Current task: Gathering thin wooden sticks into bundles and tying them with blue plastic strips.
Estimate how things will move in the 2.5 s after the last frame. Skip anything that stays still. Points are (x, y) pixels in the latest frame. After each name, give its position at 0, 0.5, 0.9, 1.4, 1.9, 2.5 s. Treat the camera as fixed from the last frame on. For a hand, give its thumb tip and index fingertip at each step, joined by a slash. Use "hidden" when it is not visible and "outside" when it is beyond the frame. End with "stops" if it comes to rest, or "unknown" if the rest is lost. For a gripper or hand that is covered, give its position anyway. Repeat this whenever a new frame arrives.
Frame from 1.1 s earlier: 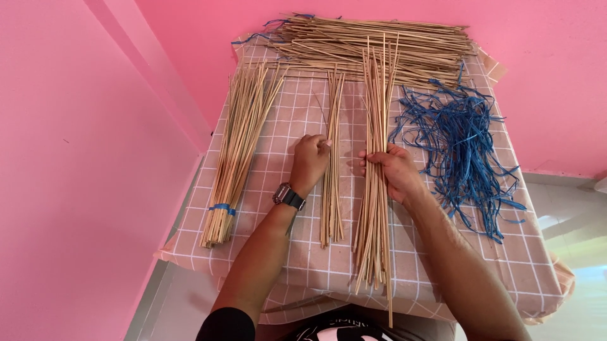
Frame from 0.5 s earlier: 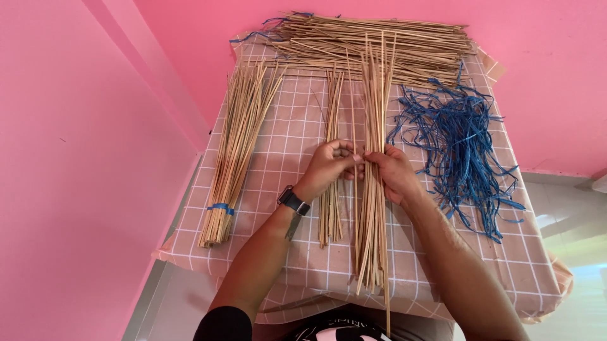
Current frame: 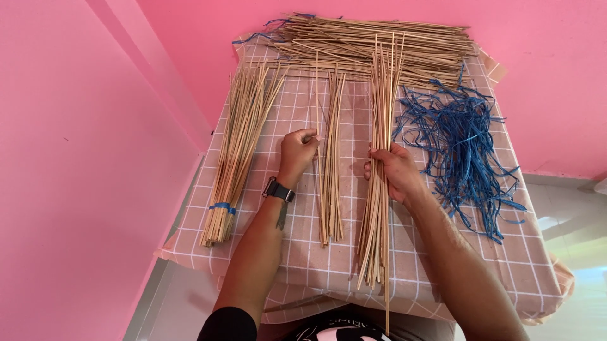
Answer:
thin wooden stick: hidden hidden hidden (362, 163) (334, 150) (319, 157)
left hand: (319, 137)/(319, 131) (329, 147)/(326, 136) (360, 154)/(361, 149) (362, 167)/(357, 148) (334, 151)/(334, 141) (313, 152)/(315, 143)

